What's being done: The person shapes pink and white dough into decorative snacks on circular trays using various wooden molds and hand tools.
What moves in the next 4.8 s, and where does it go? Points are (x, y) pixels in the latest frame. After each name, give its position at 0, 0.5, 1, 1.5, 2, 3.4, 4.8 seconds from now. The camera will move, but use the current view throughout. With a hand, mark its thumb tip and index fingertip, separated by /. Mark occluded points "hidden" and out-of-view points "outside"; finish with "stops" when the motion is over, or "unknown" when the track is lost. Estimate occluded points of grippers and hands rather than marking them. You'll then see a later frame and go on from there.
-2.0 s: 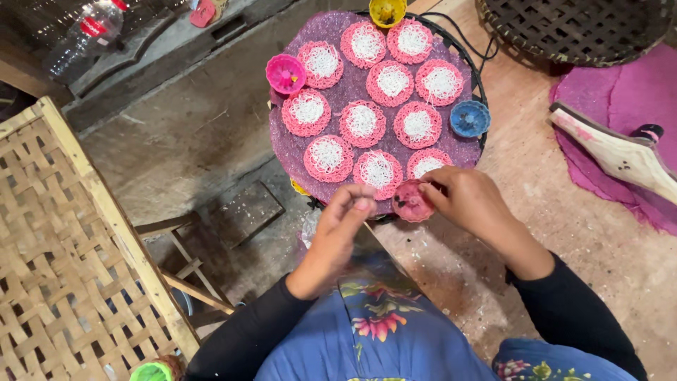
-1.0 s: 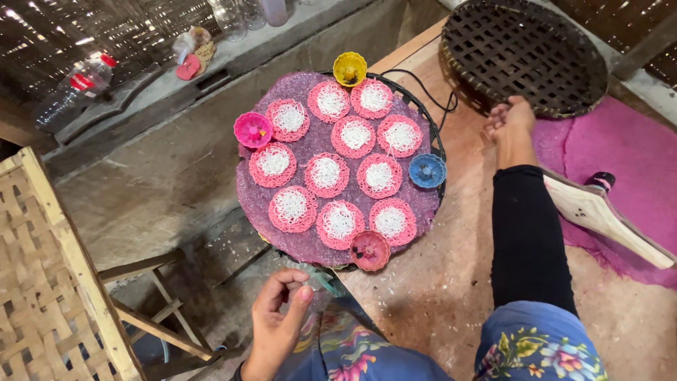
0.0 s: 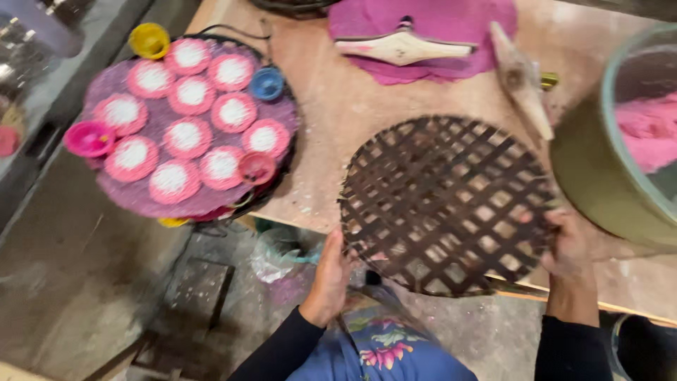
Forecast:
dark woven bamboo tray: (446, 204) (433, 191) (437, 190) (437, 190) (437, 190) hidden hidden
round purple mesh cloth: (434, 19) (434, 19) (434, 19) (434, 19) outside (494, 157) (494, 157)
pale wooden press plunger: (404, 48) (404, 48) (418, 38) (399, 166) (392, 222) (343, 177) (359, 161)
press barrel with dark wooden handles: (405, 23) (405, 23) (405, 23) hidden hidden (435, 184) (456, 172)
white plastic ring: hidden (554, 236) (554, 236) (554, 236) (554, 236) (554, 236) (578, 210)
left hand: (340, 239)/(353, 227) (376, 232)/(371, 225) (417, 198)/(400, 182) (421, 176)/(404, 152) (408, 215)/(402, 197) (376, 184)/(374, 168) (391, 175)/(388, 158)
right hand: (562, 213)/(551, 214) (533, 169)/(536, 172) (443, 56)/(456, 24) (467, 161)/(453, 146) (435, 39)/(436, 39) (487, 252)/(481, 229) (564, 236)/(566, 228)

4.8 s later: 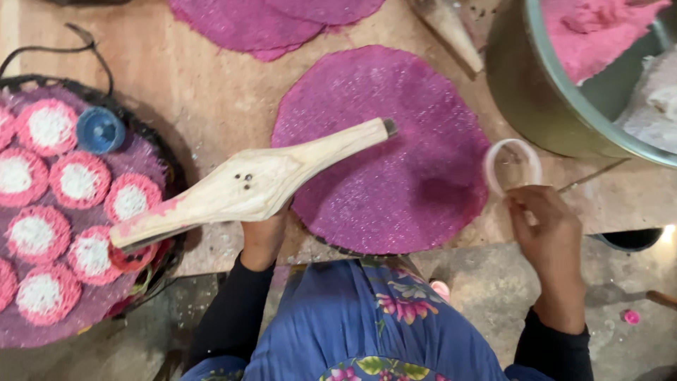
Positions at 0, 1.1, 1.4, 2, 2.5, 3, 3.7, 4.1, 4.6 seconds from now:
pale wooden press plunger: (252, 184) (421, 189) (472, 235) (605, 155) (322, 143) (325, 125) (336, 95) (259, 74) (263, 83)
press barrel with dark wooden handles: (388, 128) (385, 232) (376, 225) (375, 259) (321, 263) (306, 240) (394, 173) (335, 125) (331, 129)
white plastic ring: (512, 169) (332, 211) stops
long narrow dough knife: outside outside outside outside outside outside (524, 164) (523, 204) (420, 196)
left hand: (293, 189)/(283, 170) (373, 189)/(366, 182) (366, 249)/(367, 227) (412, 304)/(415, 274) (299, 265)/(273, 223) (325, 195)/(310, 175) (412, 138)/(397, 130) (331, 75)/(290, 79) (331, 97)/(313, 96)
right hand: (501, 203)/(501, 195) (426, 70)/(423, 46) (430, 229)/(452, 233) (462, 146)/(470, 132) (610, 13)/outside outside (560, 178)/(524, 146) (593, 218)/(589, 184) (444, 222)/(443, 194)

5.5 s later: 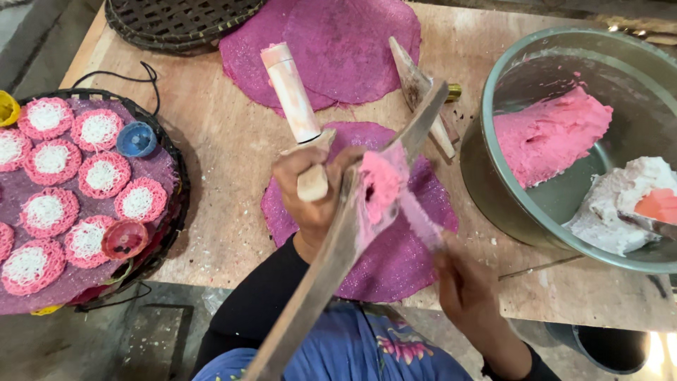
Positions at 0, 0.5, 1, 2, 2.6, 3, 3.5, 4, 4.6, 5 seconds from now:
pale wooden press plunger: (307, 138) (306, 147) (285, 89) (480, 206) (434, 209) (382, 249) (335, 190) (327, 206) (341, 221) (338, 215)
press barrel with dark wooden handles: (365, 196) (387, 222) (328, 150) (280, 151) (335, 254) (335, 261) (312, 230) (307, 237) (318, 246) (296, 227)
long narrow dough knife: (423, 224) (439, 222) (582, 159) (497, 163) (497, 163) hidden hidden hidden hidden hidden
left hand: (346, 155)/(316, 157) (386, 185)/(373, 177) (329, 118)/(314, 119) (321, 163)/(316, 148) (362, 279)/(349, 243) (369, 294)/(354, 254) (143, 180)/(215, 124) (178, 194)/(217, 185) (202, 204)/(226, 191) (205, 188)/(227, 180)
right hand: (443, 266)/(440, 240) (477, 263)/(450, 222) (620, 226)/(615, 213) (490, 228)/(451, 202) (420, 282)/(438, 181) (385, 312)/(388, 216) (404, 216)/(391, 237) (387, 215)/(392, 235) (392, 229)/(408, 235) (381, 233)/(404, 230)

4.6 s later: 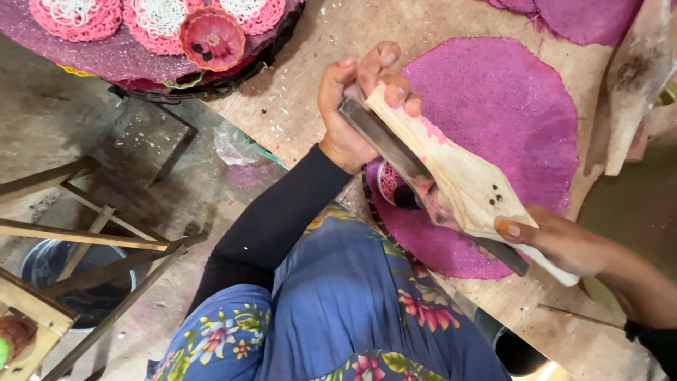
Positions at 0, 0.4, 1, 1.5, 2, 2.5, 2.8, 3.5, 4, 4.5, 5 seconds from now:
pale wooden press plunger: (471, 185) (475, 178) (468, 177) (464, 127) (419, 117) (494, 166) (593, 230) (577, 182) (532, 138) (458, 145) (470, 148)
press barrel with dark wooden handles: (423, 190) (415, 155) (418, 180) (367, 66) (334, 83) (444, 168) (513, 196) (515, 171) (471, 160) (411, 135) (417, 135)
white plastic ring: (397, 183) (397, 183) (397, 183) (397, 183) (448, 206) (411, 154) stops
left hand: (348, 57)/(384, 62) (365, 39)/(396, 47) (341, 48)/(396, 25) (452, 159)/(452, 118) (431, 144)/(422, 102) (454, 202)/(469, 158) (384, 149)/(373, 132) (415, 62)/(410, 47) outside/(501, 13) outside/(375, 39) (365, 21)/(375, 54)
right hand: (502, 224)/(494, 231) (488, 219)/(502, 227) (493, 226)/(493, 231) (455, 199)/(451, 174) (430, 235)/(448, 181) (484, 266)/(467, 219) (488, 269)/(482, 227) (498, 245)/(505, 221) (556, 219)/(489, 206) (481, 187)/(471, 204) (487, 185)/(510, 210)

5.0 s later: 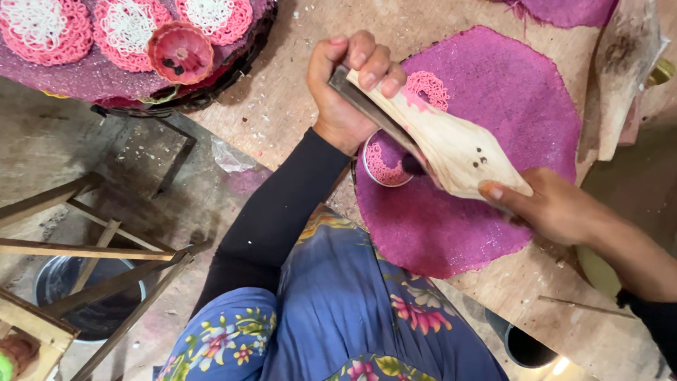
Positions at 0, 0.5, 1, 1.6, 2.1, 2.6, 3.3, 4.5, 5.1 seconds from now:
pale wooden press plunger: (457, 153) (416, 148) (470, 123) (377, 101) (397, 127) (540, 293) outside (525, 112) (601, 130)
press barrel with dark wooden handles: (402, 143) (366, 137) (416, 111) (230, 45) (350, 132) (466, 215) (484, 221) (447, 244) (508, 260)
white plastic ring: (388, 160) (388, 160) (388, 160) (402, 164) (405, 223) stops
long narrow dough knife: hidden hidden hidden hidden hidden outside outside outside (667, 254)
left hand: (337, 35)/(350, 67) (288, 24)/(306, 58) (422, 164)/(451, 94) (404, 131)/(385, 83) (426, 145)/(415, 102) (497, 246)/(526, 220) (481, 270)/(490, 233) (474, 203)/(478, 170) (548, 220)/(569, 188)
right hand: (480, 188)/(507, 211) (441, 187)/(465, 201) (514, 179)/(492, 188) (396, 189)/(392, 144) (460, 233)/(485, 189) outside outside outside (667, 275)/(661, 269)

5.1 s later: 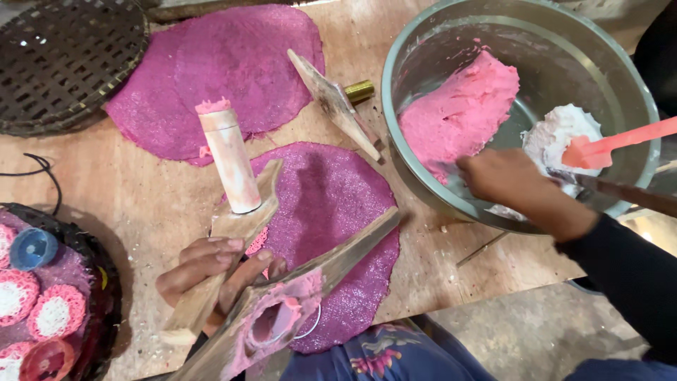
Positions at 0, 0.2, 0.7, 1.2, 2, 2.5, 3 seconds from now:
pale wooden press plunger: (241, 212) (224, 212) (245, 179) (156, 151) (253, 159) (328, 254) (362, 205)
press barrel with dark wooden handles: (275, 317) (275, 303) (321, 254) (239, 189) (109, 202) (166, 222) (259, 267)
long narrow dough knife: (450, 168) (499, 185) (428, 216) (387, 243) (492, 159) (422, 213) (422, 213)
left hand: (285, 266)/(258, 250) (292, 270)/(258, 249) (319, 210)/(310, 202) (269, 176)/(233, 160) (146, 196)/(145, 162) (186, 213)/(191, 174) (295, 279)/(263, 245)
right hand: (468, 176)/(466, 174) (528, 191)/(522, 184) (463, 222)/(451, 200) (458, 270)/(447, 243) (510, 176)/(515, 164) (348, 221)/(316, 231) (359, 274)/(361, 187)

